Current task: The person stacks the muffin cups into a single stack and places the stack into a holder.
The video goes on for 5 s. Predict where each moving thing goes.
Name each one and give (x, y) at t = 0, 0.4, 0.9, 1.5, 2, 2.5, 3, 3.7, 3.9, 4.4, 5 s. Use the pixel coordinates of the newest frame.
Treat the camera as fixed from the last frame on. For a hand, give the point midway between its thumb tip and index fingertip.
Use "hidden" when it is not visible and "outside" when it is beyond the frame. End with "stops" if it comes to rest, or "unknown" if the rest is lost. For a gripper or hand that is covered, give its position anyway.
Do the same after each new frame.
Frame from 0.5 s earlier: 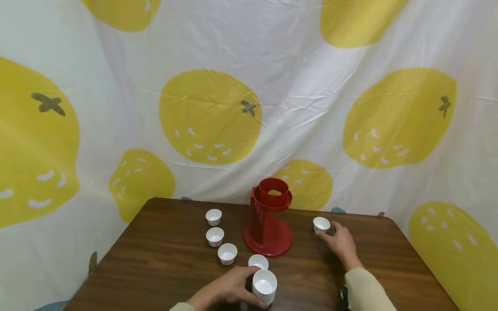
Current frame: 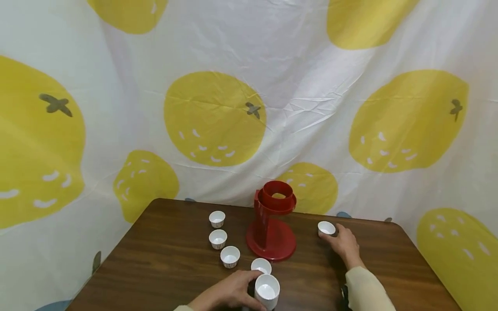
white paper muffin cup: (326, 229) (326, 228) (324, 229) (324, 231) (321, 234) (318, 238) (311, 242) (298, 249) (293, 252) (282, 260) (275, 270)
right hand: (326, 224) (326, 223) (321, 225) (322, 226) (319, 229) (314, 233) (310, 236) (297, 243) (293, 245) (281, 253) (273, 262)

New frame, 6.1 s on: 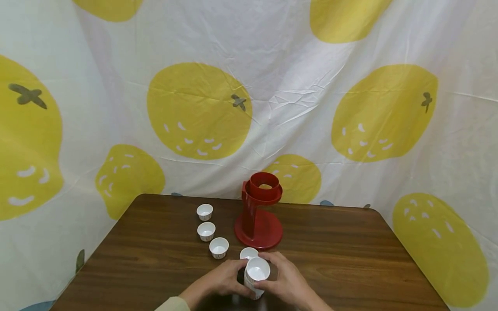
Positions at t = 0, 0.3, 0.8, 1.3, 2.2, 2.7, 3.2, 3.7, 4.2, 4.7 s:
left hand: (259, 276) (259, 277) (259, 276) (257, 277) (244, 255) (234, 240) (219, 228) (208, 217) (203, 220) (207, 225)

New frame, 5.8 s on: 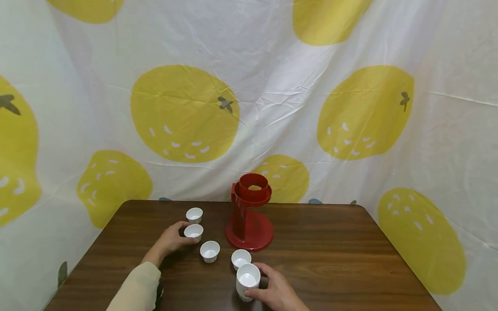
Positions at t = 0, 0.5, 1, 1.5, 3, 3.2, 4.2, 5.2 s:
white paper muffin cup: (194, 232) (198, 224) (217, 224) (231, 234) (249, 269) (248, 271) stops
left hand: (200, 229) (204, 221) (223, 221) (237, 230) (251, 263) (250, 264) (243, 256) (216, 236)

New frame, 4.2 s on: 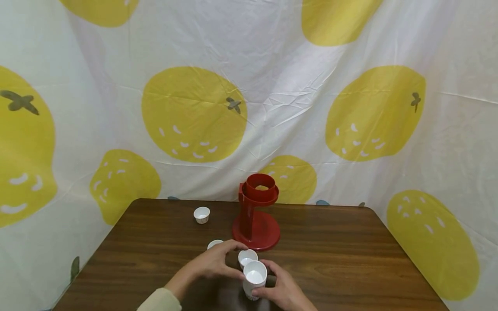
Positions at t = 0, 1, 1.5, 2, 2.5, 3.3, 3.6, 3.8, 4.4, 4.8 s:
left hand: (250, 256) (223, 235) (218, 238) (220, 242) (221, 243) (222, 244) (221, 242) (221, 241) (222, 237) (225, 236)

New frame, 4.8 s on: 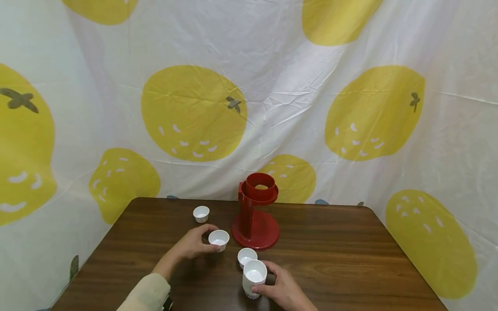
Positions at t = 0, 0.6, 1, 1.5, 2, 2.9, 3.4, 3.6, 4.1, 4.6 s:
white paper muffin cup: (219, 239) (232, 239) (241, 241) (247, 246) (254, 256) (256, 266) (255, 271) stops
left hand: (224, 235) (237, 234) (246, 236) (252, 241) (258, 250) (259, 260) (256, 262) (254, 258) (246, 250) (243, 246)

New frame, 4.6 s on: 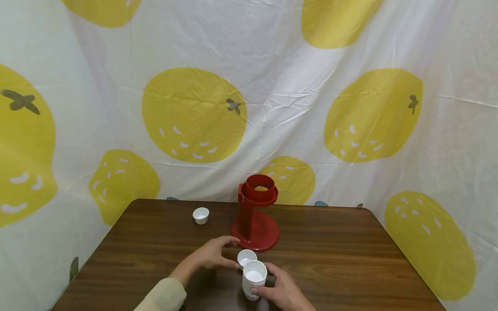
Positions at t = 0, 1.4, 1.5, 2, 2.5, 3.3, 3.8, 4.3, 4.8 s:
white paper muffin cup: (247, 257) (247, 257) (248, 256) (247, 256) (243, 253) (234, 244) (239, 241) (251, 248) (254, 256)
left hand: (243, 247) (249, 253) (249, 253) (248, 252) (245, 249) (238, 239) (242, 237) (252, 244) (256, 251)

